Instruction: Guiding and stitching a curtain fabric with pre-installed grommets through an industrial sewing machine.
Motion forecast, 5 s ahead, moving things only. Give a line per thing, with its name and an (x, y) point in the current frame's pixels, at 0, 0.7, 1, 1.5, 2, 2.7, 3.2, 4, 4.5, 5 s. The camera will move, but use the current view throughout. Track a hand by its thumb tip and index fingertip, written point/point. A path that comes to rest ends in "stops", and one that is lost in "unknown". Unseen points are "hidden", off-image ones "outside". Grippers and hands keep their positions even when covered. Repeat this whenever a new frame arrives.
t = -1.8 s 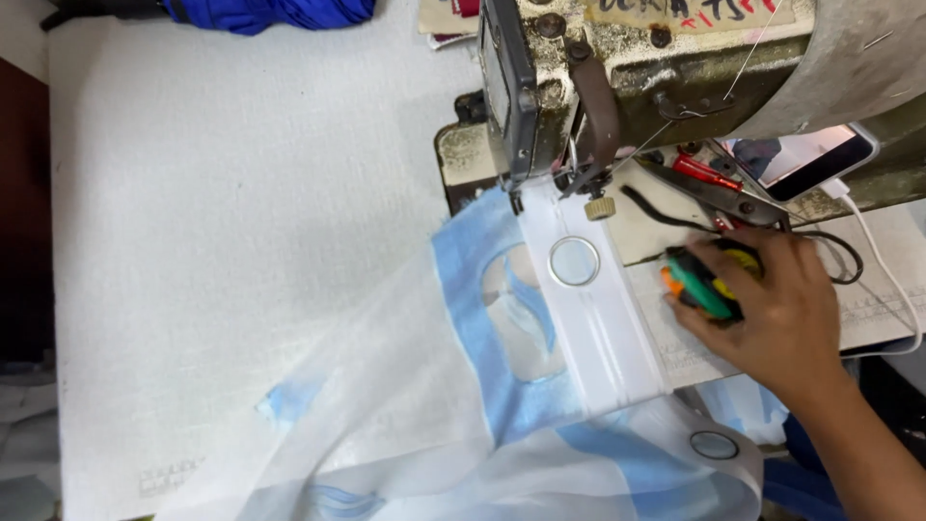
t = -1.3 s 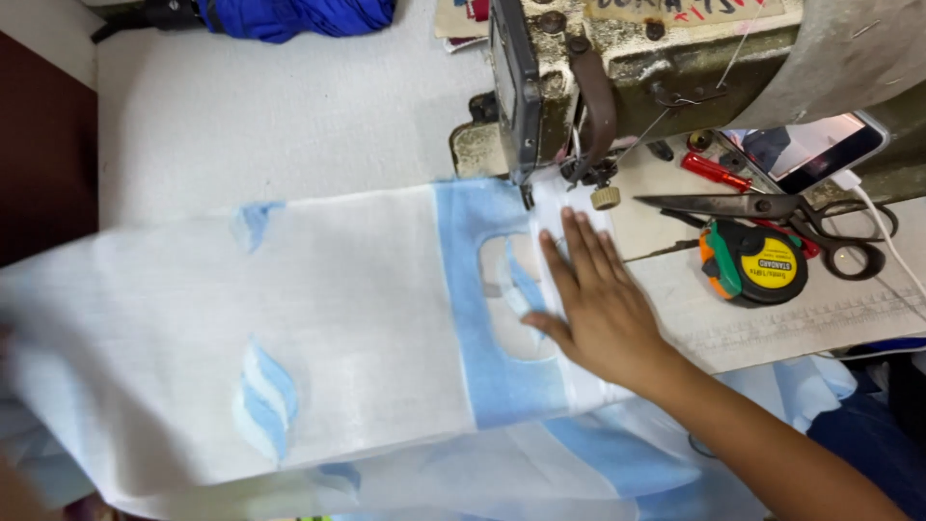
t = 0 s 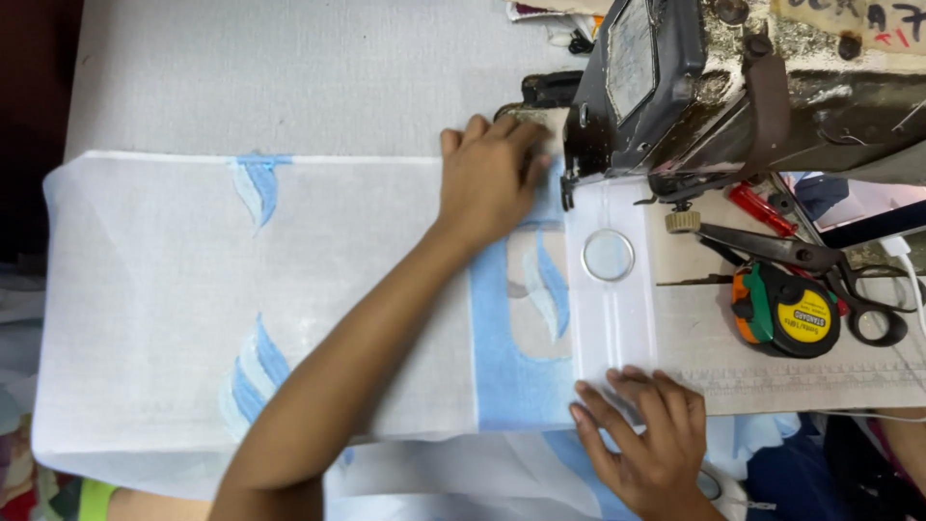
white and blue grommet curtain: (376, 304) (356, 271) (356, 243) (360, 199) (420, 209) (391, 237) (413, 248) (406, 266) (402, 281) (401, 274)
left hand: (545, 160)/(546, 144) (554, 112)/(567, 110) (570, 66)/(565, 76) outside/(565, 18) outside (186, 272)/(121, 206) (170, 220)/(120, 163) (591, 379)/(601, 369) (573, 377)/(598, 368) (589, 405)/(590, 392)
right hand: (576, 404)/(581, 388) (573, 357)/(581, 330) (572, 362)/(581, 330) (570, 333)/(580, 302) (569, 291)/(577, 259) (606, 356)/(602, 320) (629, 397)/(634, 381) (611, 426)/(619, 399) (590, 426)/(607, 385) (583, 435)/(597, 383)

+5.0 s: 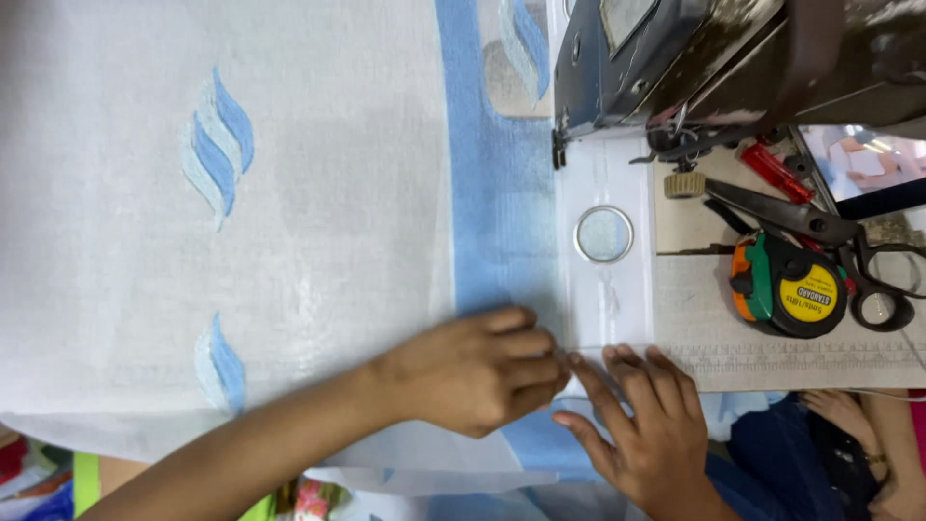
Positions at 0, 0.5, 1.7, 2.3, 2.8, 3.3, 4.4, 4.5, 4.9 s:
white and blue grommet curtain: (362, 239) (358, 199) (342, 145) (339, 123) (347, 118) (341, 117) (367, 228) (370, 229) (345, 224)
left hand: (558, 389)/(562, 373) (535, 385)/(560, 351) (530, 277)/(524, 250) (541, 191)/(515, 204) (530, 170)/(524, 180) (485, 153)/(477, 163) (92, 98)/(63, 46) unknown
right hand: (555, 413)/(574, 360) (558, 392)/(573, 344) (564, 247)/(563, 226) (555, 214)/(566, 184) (553, 205)/(569, 151) (539, 228)/(583, 147) (596, 485)/(587, 479) (605, 481)/(628, 502) (535, 428)/(554, 382)

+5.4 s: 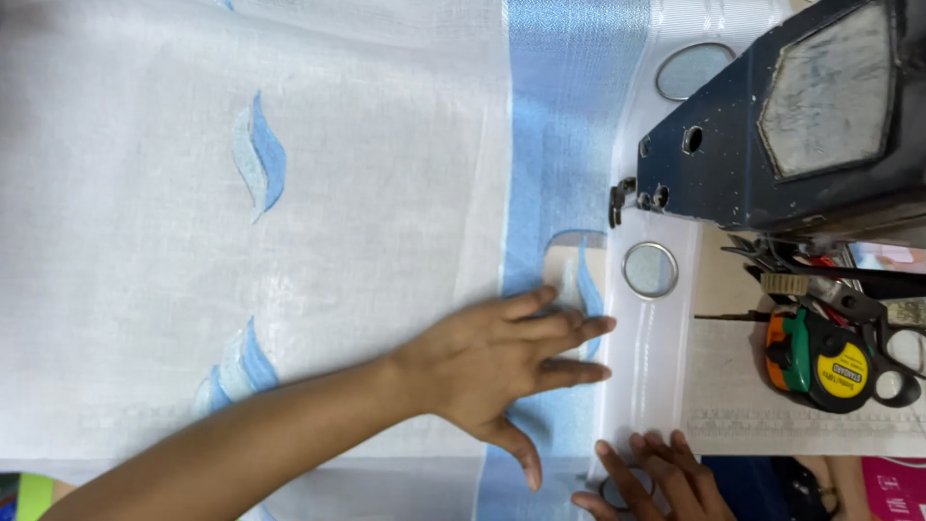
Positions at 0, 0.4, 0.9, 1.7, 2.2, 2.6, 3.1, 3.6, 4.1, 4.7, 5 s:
white and blue grommet curtain: (391, 246) (396, 237) (396, 211) (399, 135) (398, 107) (396, 87) (462, 198) (434, 236) (423, 277) (419, 280) (415, 263)
left hand: (533, 489)/(611, 366) (544, 437)/(613, 329) (549, 382)/(621, 278) (602, 169)/(561, 168) (541, 76)/(549, 92) (525, 94)/(552, 93) (526, 68)/(538, 79) (231, 352)/(181, 277) (249, 159)/(224, 58) (151, 327)/(128, 318) (93, 217)/(88, 229)
right hand: (572, 489)/(604, 446) (589, 442)/(609, 414) (590, 398)/(610, 367) (609, 308)/(622, 284) (611, 305)/(637, 265) (607, 307)/(645, 241) (625, 316)/(648, 247) (627, 465)/(686, 423) (624, 468)/(642, 444) (619, 477)/(632, 451) (616, 455)/(628, 436)

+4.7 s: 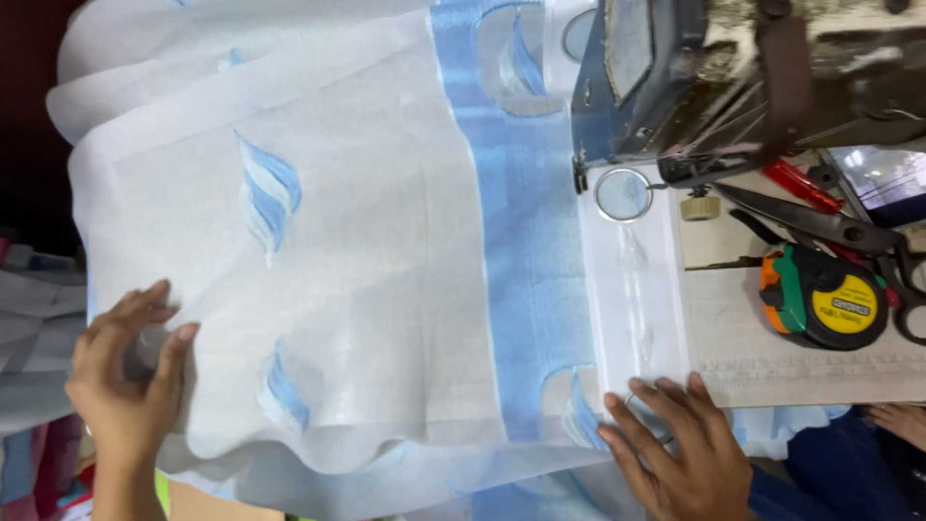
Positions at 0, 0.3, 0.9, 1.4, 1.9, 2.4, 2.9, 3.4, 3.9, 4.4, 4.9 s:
white and blue grommet curtain: (391, 260) (391, 245) (375, 206) (381, 172) (395, 147) (395, 143) (401, 161) (388, 159) (402, 155) (396, 164) (382, 180)
left hand: (188, 321)/(171, 315) (147, 244)/(144, 254) (135, 143)/(127, 166) (123, 81)/(120, 115) (120, 39)/(119, 75) (116, 8)/(118, 26) (202, 266)/(121, 215) (195, 134)/(159, 81) (156, 46)/(150, 95) (174, 103)/(160, 107) (225, 201)/(183, 133)
right hand: (602, 428)/(610, 401) (597, 407)/(604, 386) (584, 362)/(591, 341) (584, 313)/(590, 290) (583, 301)/(590, 247) (589, 404)/(599, 375) (582, 363)/(592, 318) (575, 315)/(581, 272) (578, 272)/(586, 232) (581, 331)/(588, 280) (581, 363)/(598, 317)

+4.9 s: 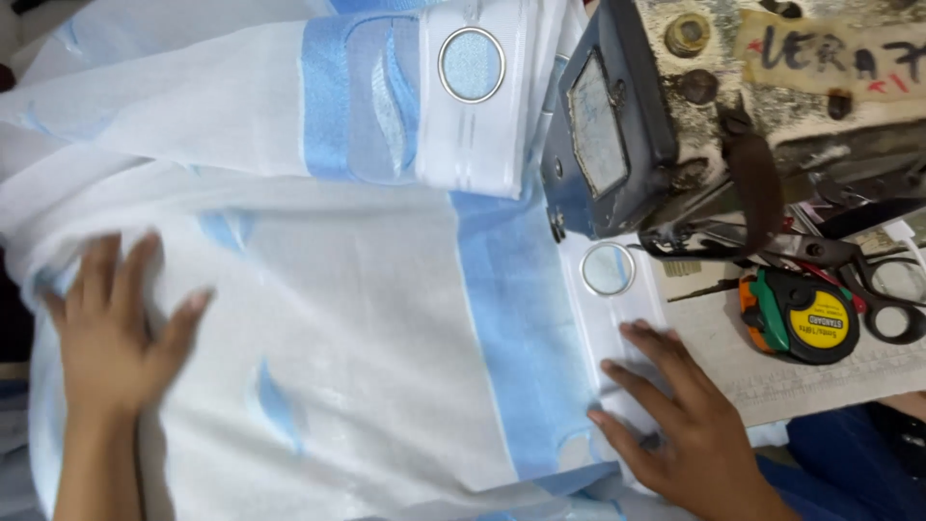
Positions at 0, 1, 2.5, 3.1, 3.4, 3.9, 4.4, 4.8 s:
white and blue grommet curtain: (369, 268) (462, 320) (408, 324) (401, 313) (394, 309) (389, 318) (372, 297) (368, 279)
left hand: (203, 304)/(151, 241) (425, 366)/(432, 349) (602, 420)/(608, 384) (608, 398)/(626, 369) (576, 395)/(628, 374) (561, 410)/(601, 386) (567, 423)/(589, 383) (560, 388)/(580, 360)
right hand: (595, 418)/(604, 369) outside (727, 407)/(741, 384) (610, 444)/(633, 392) (601, 440)/(621, 386) (601, 428)/(610, 380) (602, 414)/(601, 371) (591, 384)/(593, 344)

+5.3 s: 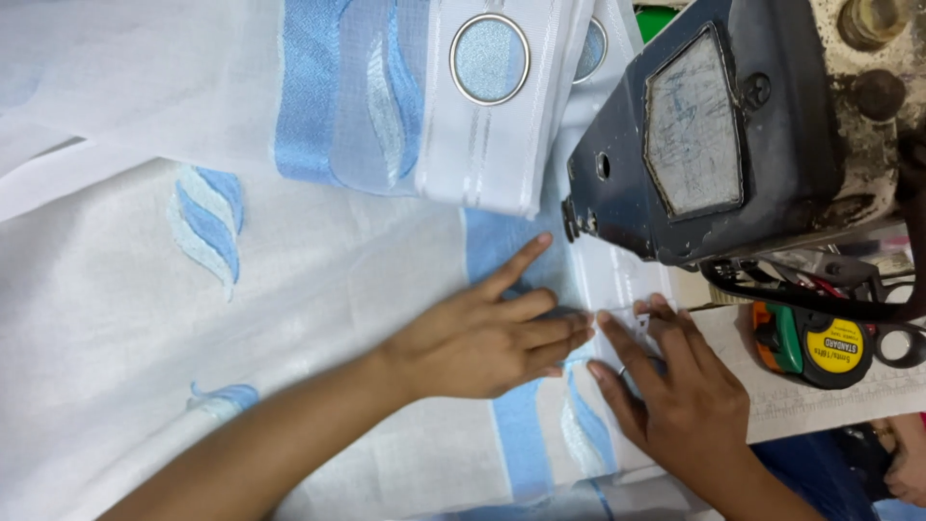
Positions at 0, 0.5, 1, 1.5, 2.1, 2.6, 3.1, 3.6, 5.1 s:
white and blue grommet curtain: (362, 253) (360, 234) (348, 241) (318, 248) (391, 291) (408, 279) (456, 363) (433, 327) (392, 383)
left hand: (571, 358)/(586, 333) (558, 326)/(585, 276) (558, 297)/(553, 264) (519, 258)/(495, 251) (131, 411)/(68, 354) (188, 280)/(136, 199) (391, 361)/(412, 349) (647, 367)/(671, 354) outside
right hand: (591, 362)/(601, 316) (578, 323)/(593, 270) (572, 318)/(588, 252) (573, 317)/(597, 249) (736, 483)/(793, 472) outside (709, 448)/(741, 368) (733, 501)/(748, 387) outside/(741, 502)

